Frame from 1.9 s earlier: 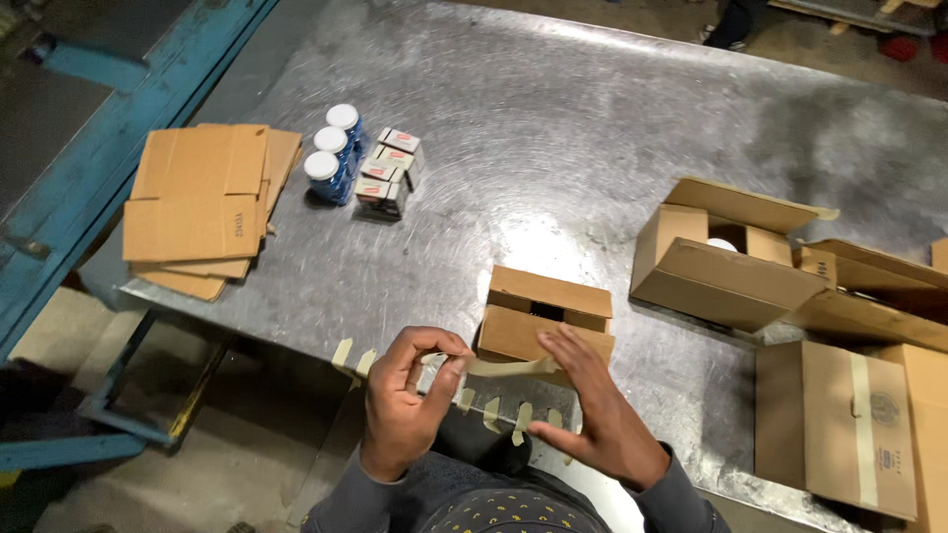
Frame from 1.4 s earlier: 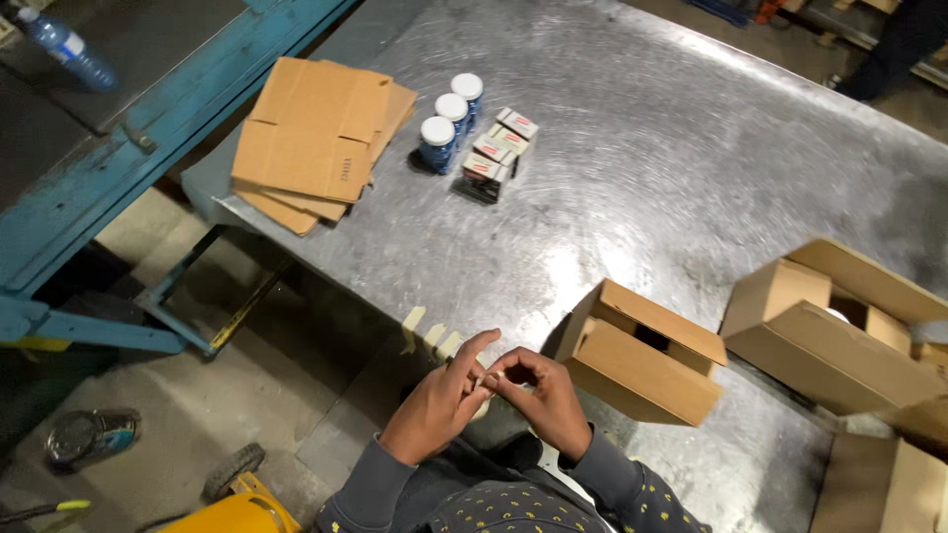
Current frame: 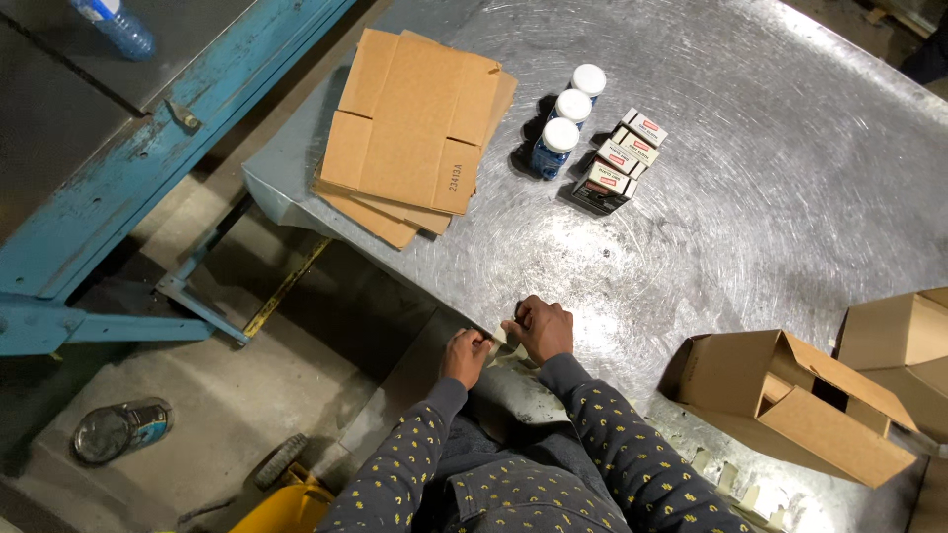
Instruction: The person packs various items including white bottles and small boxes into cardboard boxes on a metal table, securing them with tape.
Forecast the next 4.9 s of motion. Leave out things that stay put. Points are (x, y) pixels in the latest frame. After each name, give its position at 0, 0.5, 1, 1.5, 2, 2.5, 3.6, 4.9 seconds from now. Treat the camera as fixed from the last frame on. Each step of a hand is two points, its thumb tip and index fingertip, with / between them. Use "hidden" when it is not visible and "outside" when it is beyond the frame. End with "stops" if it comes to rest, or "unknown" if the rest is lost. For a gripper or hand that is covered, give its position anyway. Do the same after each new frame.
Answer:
small brown cardboard box marked 23412A: (795, 404) (795, 404) (795, 404) (806, 407) (800, 393) (809, 406) (776, 389) (420, 127)
strip of masking tape: (498, 345) (510, 329) stops
left hand: (488, 341)/(483, 342) (506, 351)/(490, 358) (676, 394)/(676, 373) (743, 433)/(792, 418) (770, 450)/(793, 405) (747, 420)/(734, 400) (801, 442)/(805, 382) (391, 176)/(379, 183)
right hand: (508, 320)/(522, 317) (561, 338)/(569, 338) (821, 472)/(819, 469) (860, 435)/(833, 427) (835, 420)/(834, 429) (841, 463)/(917, 431) (793, 418)/(805, 371) (525, 225)/(532, 212)

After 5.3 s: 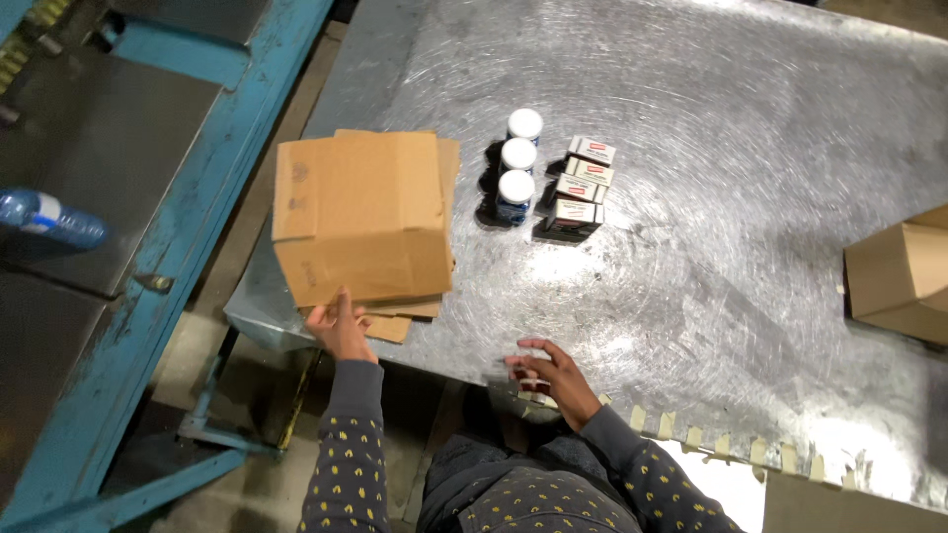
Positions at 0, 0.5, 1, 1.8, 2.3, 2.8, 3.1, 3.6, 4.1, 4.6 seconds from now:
small brown cardboard box marked 23412A: (360, 218) (361, 215) (377, 224) (389, 211) stops
brown cardboard box marked 897003: (901, 277) (901, 277) (901, 277) (901, 277) (901, 277) (901, 277) (901, 277) (915, 266) (872, 312) (791, 337)
blue jar with white lid: outside outside outside outside outside outside outside outside (923, 326) (826, 343)
strip of masking tape: outside outside outside outside outside outside outside outside outside (937, 333)
left hand: (342, 286)/(321, 306) (363, 264)/(318, 241) (419, 280)/(389, 231) (500, 342)/(492, 296) (617, 418)/(630, 386) (788, 456)/(796, 411) (841, 365)/(837, 328) (896, 296)/(888, 286) (837, 326)/(833, 327) (740, 332)/(743, 331)
right hand: (524, 358)/(518, 343) (526, 392)/(515, 384) (529, 403)/(521, 398) (543, 414)/(533, 397) (628, 444)/(617, 423) outside/(767, 508) outside outside (918, 517)/(890, 490) outside

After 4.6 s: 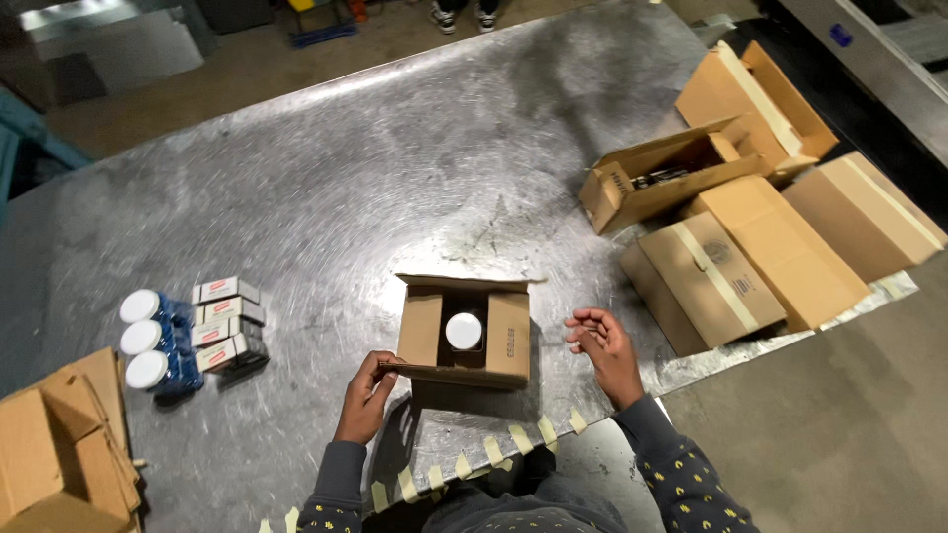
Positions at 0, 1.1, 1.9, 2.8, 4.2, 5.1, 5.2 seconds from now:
strip of masking tape: (511, 281) (547, 218) (620, 409) (609, 412) (591, 421) stops
left hand: (392, 371)/(401, 365) (473, 376)/(467, 375) (620, 418)/(626, 415) (619, 463)/(622, 430) (490, 347)/(473, 345) (557, 418)/(539, 411) (556, 418)/(542, 411)
right hand: (578, 328)/(575, 315) (597, 195)/(599, 178) (626, 408)/(620, 400) (602, 412)/(598, 403) (587, 362)/(578, 353) (467, 368)/(449, 320) (466, 362)/(460, 326)

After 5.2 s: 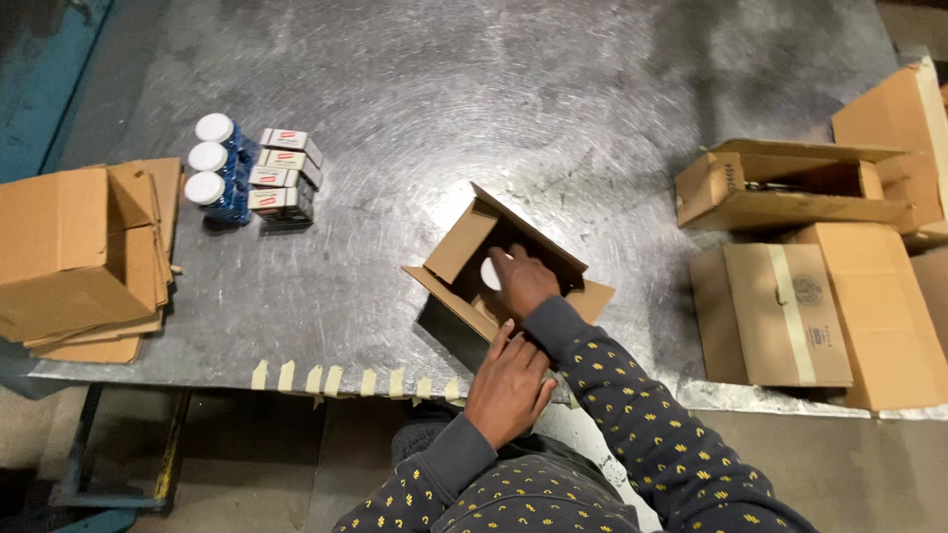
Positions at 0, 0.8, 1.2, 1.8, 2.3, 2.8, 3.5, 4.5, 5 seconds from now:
blue jar with white lid: (495, 272) (301, 303) (223, 273) (218, 228) (210, 227) stops
left hand: (556, 379)/(544, 366) (372, 322)/(326, 280) (277, 290)/(231, 278) (273, 237)/(225, 232) (276, 246)/(231, 250) (388, 269)/(387, 258) (427, 255)/(440, 255) (425, 277)/(421, 247) (422, 257)/(421, 255)
right hand: (489, 295)/(496, 259) (347, 334)/(335, 272) (325, 375)/(328, 340) (412, 388)/(409, 361) (362, 395)/(383, 366) (458, 370)/(468, 351) (532, 368)/(576, 336) (546, 313)/(579, 278) (525, 309)/(569, 277)

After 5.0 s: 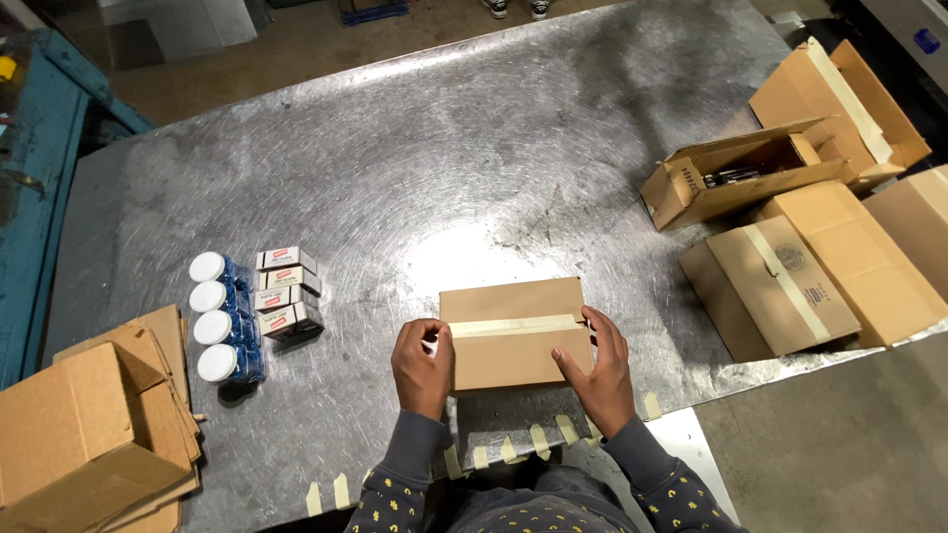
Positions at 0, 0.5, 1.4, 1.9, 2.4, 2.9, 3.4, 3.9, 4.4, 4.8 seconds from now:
brown cardboard box marked 897003: (514, 335) (509, 334) (512, 336) (512, 336) (512, 336) (512, 336) (512, 336) (512, 336) (503, 346) (500, 358)
strip of masking tape: (512, 326) (558, 313) (709, 428) (668, 423) (665, 416) (660, 413) (648, 416) (678, 399) stops
left hand: (443, 332)/(443, 330) (558, 297)/(552, 298) (731, 420)/(735, 408) (670, 406)/(670, 397) (657, 430)/(667, 423) (641, 432)/(671, 409) (641, 426)/(664, 403) (510, 322)/(535, 327) (475, 356)/(492, 342) (489, 376)/(483, 380)
right hand: (556, 352)/(585, 310) (547, 357)/(588, 316) (701, 438)/(695, 431) (671, 439)/(670, 445) (663, 425)/(659, 428) (655, 423)/(656, 426) (639, 436)/(642, 433) (662, 454)/(672, 451) (574, 332)/(550, 321) (516, 364)/(525, 367)

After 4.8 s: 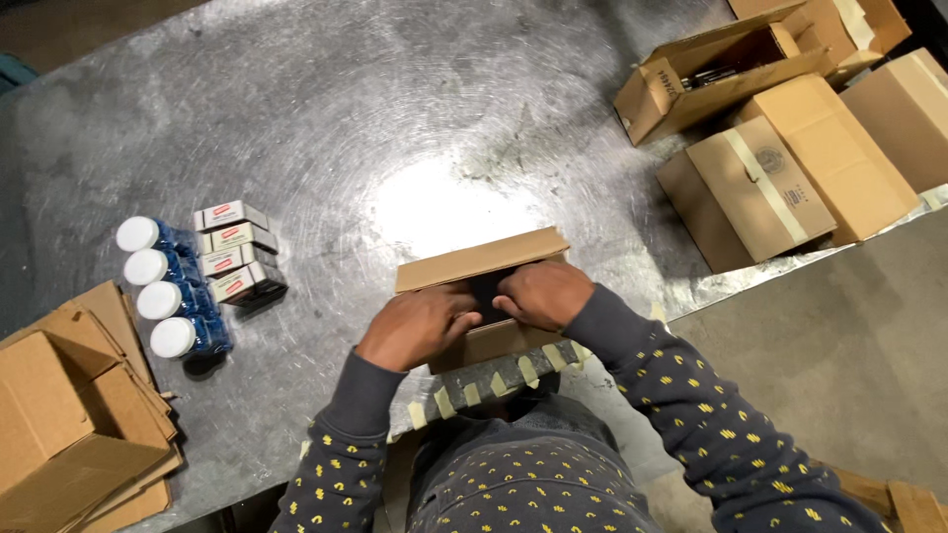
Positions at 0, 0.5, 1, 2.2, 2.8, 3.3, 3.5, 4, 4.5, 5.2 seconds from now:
brown cardboard box marked 897003: (483, 296) (494, 297) (512, 311) (479, 324) (302, 426) (75, 501) (55, 461) (97, 405) (100, 397) (96, 395)
left hand: (475, 317)/(468, 321) (409, 313)/(395, 268) (382, 339)/(388, 316) (401, 416)/(360, 403) outside outside outside outside (95, 509)/(64, 512) (184, 505)/(191, 505)
right hand: (500, 300)/(509, 303) (597, 282)/(589, 259) (610, 308)/(619, 298) (531, 307)/(530, 288) (342, 394)/(332, 375) (186, 525)/(193, 465) (167, 470)/(172, 423) (197, 391)/(209, 365) (192, 400)/(219, 373) (239, 423)/(261, 409)

